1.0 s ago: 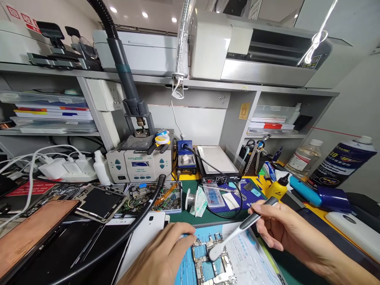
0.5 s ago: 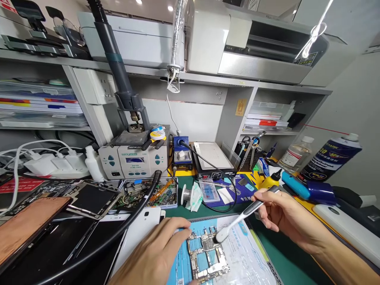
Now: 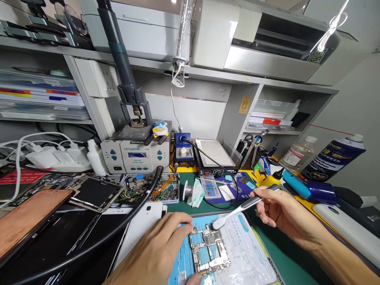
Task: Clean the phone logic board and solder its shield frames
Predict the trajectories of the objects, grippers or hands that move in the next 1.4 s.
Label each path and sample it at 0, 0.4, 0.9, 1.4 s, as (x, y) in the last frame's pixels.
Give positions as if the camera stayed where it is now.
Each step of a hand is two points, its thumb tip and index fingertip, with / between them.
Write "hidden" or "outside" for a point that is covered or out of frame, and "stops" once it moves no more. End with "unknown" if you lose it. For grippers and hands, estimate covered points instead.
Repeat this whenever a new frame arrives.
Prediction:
white and gray toothbrush: (242, 207) (236, 211) (236, 217) (245, 214)
right hand: (253, 188)/(253, 198) (248, 193)/(247, 204) (247, 196)/(247, 210) (254, 192)/(258, 205)

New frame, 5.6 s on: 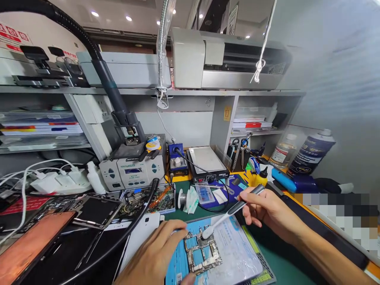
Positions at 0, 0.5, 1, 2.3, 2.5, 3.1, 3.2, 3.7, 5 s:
white and gray toothbrush: (232, 211) (226, 217) (229, 219) (233, 209) (230, 210) (225, 216) (226, 217) (228, 217) (234, 209)
left hand: (189, 267)/(192, 232) (182, 271)/(190, 236) (182, 269)/(191, 234) (182, 272)/(191, 235) (182, 273)/(191, 235) (182, 274)/(191, 237) (182, 273)/(191, 237) (182, 272)/(191, 237) (182, 275)/(191, 236)
right hand: (239, 192)/(242, 203) (236, 198)/(238, 208) (237, 198)/(240, 210) (241, 190)/(242, 200) (239, 192)/(241, 203) (235, 197)/(239, 210) (235, 198)/(239, 211) (237, 198)/(240, 211) (242, 191)/(243, 199)

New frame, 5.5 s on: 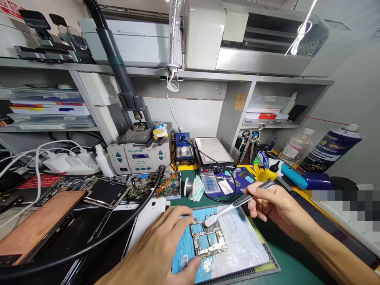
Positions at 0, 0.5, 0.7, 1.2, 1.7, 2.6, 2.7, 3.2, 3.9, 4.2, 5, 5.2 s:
white and gray toothbrush: (236, 203) (234, 207) (235, 209) (236, 209) (243, 205) (243, 200) (243, 200) (238, 202) (234, 207) (235, 209) (244, 204) (246, 202)
right hand: (248, 186)/(248, 198) (247, 189)/(249, 201) (247, 191)/(249, 202) (248, 191)/(250, 202) (252, 187)/(256, 201) (252, 182)/(254, 192) (252, 182)/(253, 191) (249, 185)/(247, 194) (245, 189)/(247, 201) (247, 191)/(248, 203) (252, 186)/(254, 197) (254, 184)/(256, 193)

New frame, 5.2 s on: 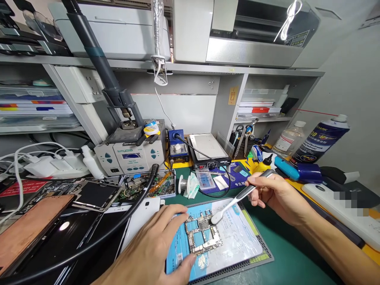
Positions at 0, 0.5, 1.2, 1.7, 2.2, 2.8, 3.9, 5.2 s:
white and gray toothbrush: (240, 196) (238, 194) (227, 200) (229, 203) (237, 198) (240, 196) (229, 199) (237, 199)
right hand: (247, 178)/(250, 187) (246, 177)/(248, 186) (239, 183)/(241, 194) (241, 185)/(244, 196) (245, 180)/(247, 189) (246, 177)/(249, 188) (243, 182)/(243, 192) (248, 178)/(243, 185)

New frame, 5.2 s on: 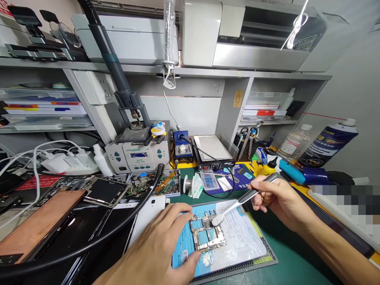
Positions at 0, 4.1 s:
white and gray toothbrush: (242, 200) (237, 171)
right hand: (252, 179)/(247, 186) (255, 163)/(249, 165)

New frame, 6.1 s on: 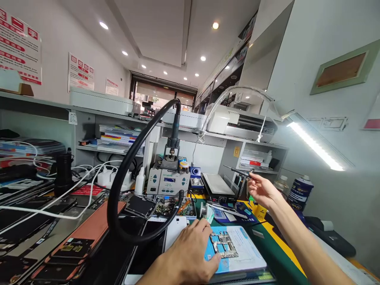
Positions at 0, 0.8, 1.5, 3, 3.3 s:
soldering iron: (245, 174) (243, 200) (244, 211) (241, 218) (241, 218)
right hand: (251, 170)/(247, 169) (246, 193)/(242, 194) (240, 206)/(242, 214) (239, 217)/(242, 220) (240, 218)/(242, 220)

